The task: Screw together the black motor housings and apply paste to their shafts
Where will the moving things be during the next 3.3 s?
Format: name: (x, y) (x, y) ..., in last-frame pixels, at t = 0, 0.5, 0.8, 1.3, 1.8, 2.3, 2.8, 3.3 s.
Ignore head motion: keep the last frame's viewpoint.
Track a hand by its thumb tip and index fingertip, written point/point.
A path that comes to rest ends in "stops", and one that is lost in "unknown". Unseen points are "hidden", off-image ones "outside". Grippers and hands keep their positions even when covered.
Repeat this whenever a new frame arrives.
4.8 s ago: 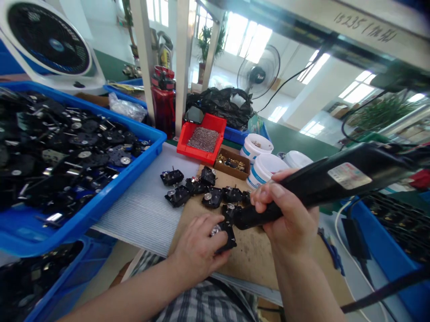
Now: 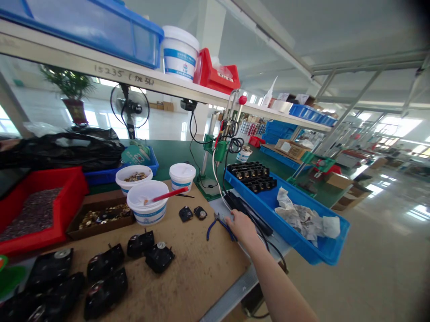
green-tipped tool with white cable: hidden (256, 196) outside outside outside outside outside outside
right hand: (228, 219)/(231, 214) (253, 189)/(247, 197) (216, 320)/(197, 287) outside outside outside outside outside

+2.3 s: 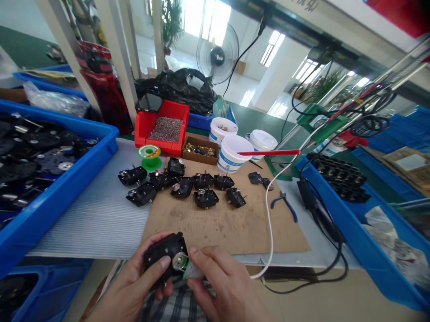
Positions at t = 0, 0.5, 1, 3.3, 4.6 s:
green-tipped tool with white cable: (193, 269) (196, 267) (193, 264) hidden (171, 272)
black motor housing: (206, 199) (206, 199) (206, 199) (152, 276) (153, 265)
left hand: (172, 252)/(168, 237) (174, 251)/(171, 234) (176, 253)/(171, 235) (139, 285)/(155, 257) (148, 261)/(153, 246)
right hand: (196, 275)/(186, 253) (197, 259)/(194, 277) (197, 258)/(195, 276) unknown

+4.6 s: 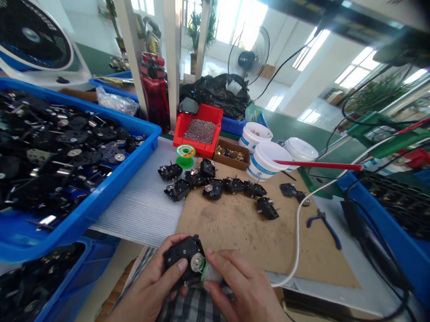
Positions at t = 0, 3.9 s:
green-tipped tool with white cable: (212, 272) (227, 277)
black motor housing: (267, 208) (192, 254)
left hand: (186, 255)/(187, 240) (203, 263)/(197, 241)
right hand: (213, 279)/(205, 256) (225, 285)/(220, 267)

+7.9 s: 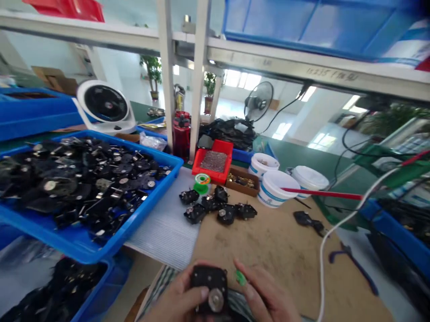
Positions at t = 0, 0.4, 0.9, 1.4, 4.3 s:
green-tipped tool with white cable: (241, 280) (231, 297) (229, 296) (226, 289) (230, 295)
black motor housing: (209, 288) (205, 276) (203, 276) (203, 272) hidden
black motor housing: (245, 211) (245, 211) (245, 211) (245, 211) (203, 285)
left hand: (210, 287)/(214, 270) (209, 276)/(204, 259) (208, 275)/(204, 260) (208, 272)/(204, 257) (205, 281)/(204, 267)
right hand: (245, 289)/(233, 266) (230, 306)/(224, 278) (228, 304)/(220, 278) (226, 278)/(224, 309) (229, 304)/(222, 277)

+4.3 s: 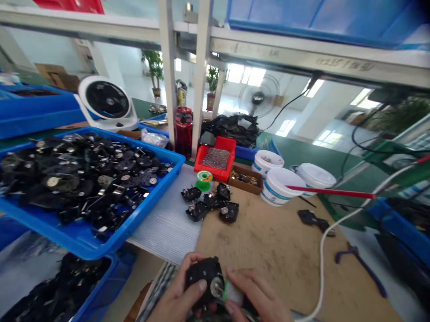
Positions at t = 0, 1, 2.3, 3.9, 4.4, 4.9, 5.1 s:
green-tipped tool with white cable: (232, 292) (234, 294) (225, 283) hidden hidden hidden (245, 277)
black motor housing: (205, 281) (207, 277) (202, 267) hidden hidden hidden hidden
black motor housing: (228, 212) (228, 212) (228, 212) hidden hidden (225, 306) (207, 278)
left hand: (207, 278)/(206, 264) (206, 274)/(205, 257) (203, 268)/(201, 252) (59, 306)/(58, 307) outside (237, 321)/(242, 280) (210, 283)/(207, 256)
right hand: (232, 301)/(225, 274) (235, 300)/(228, 280) (226, 277)/(223, 298) unknown

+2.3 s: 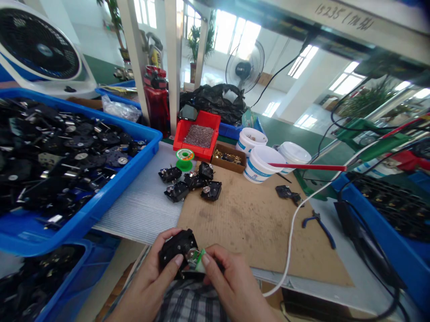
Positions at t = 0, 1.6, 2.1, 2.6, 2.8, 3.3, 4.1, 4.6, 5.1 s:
green-tipped tool with white cable: (202, 261) hidden hidden hidden (222, 254) (215, 275) (210, 275) (213, 266) (208, 265)
black motor housing: (211, 191) hidden hidden (198, 287) (183, 259) (184, 264) (181, 263) (181, 258) (181, 253)
left hand: (178, 250)/(178, 234) (7, 310)/(7, 311) outside (209, 303)/(219, 257) (184, 265)/(185, 237) (183, 267)/(186, 237) (183, 265)/(186, 241) (184, 259)/(183, 238) (181, 257)/(182, 236)

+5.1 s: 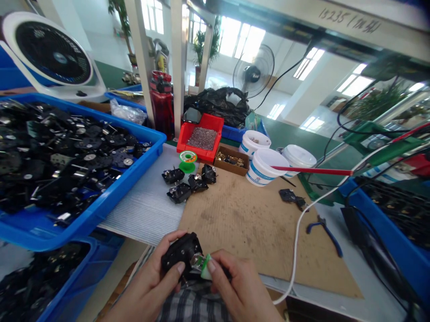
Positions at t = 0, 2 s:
green-tipped tool with white cable: (208, 267) (235, 187)
black motor housing: (209, 174) (218, 197)
left hand: (181, 258)/(183, 237) (172, 252)/(179, 218)
right hand: (208, 262)/(208, 283) (224, 191)/(228, 194)

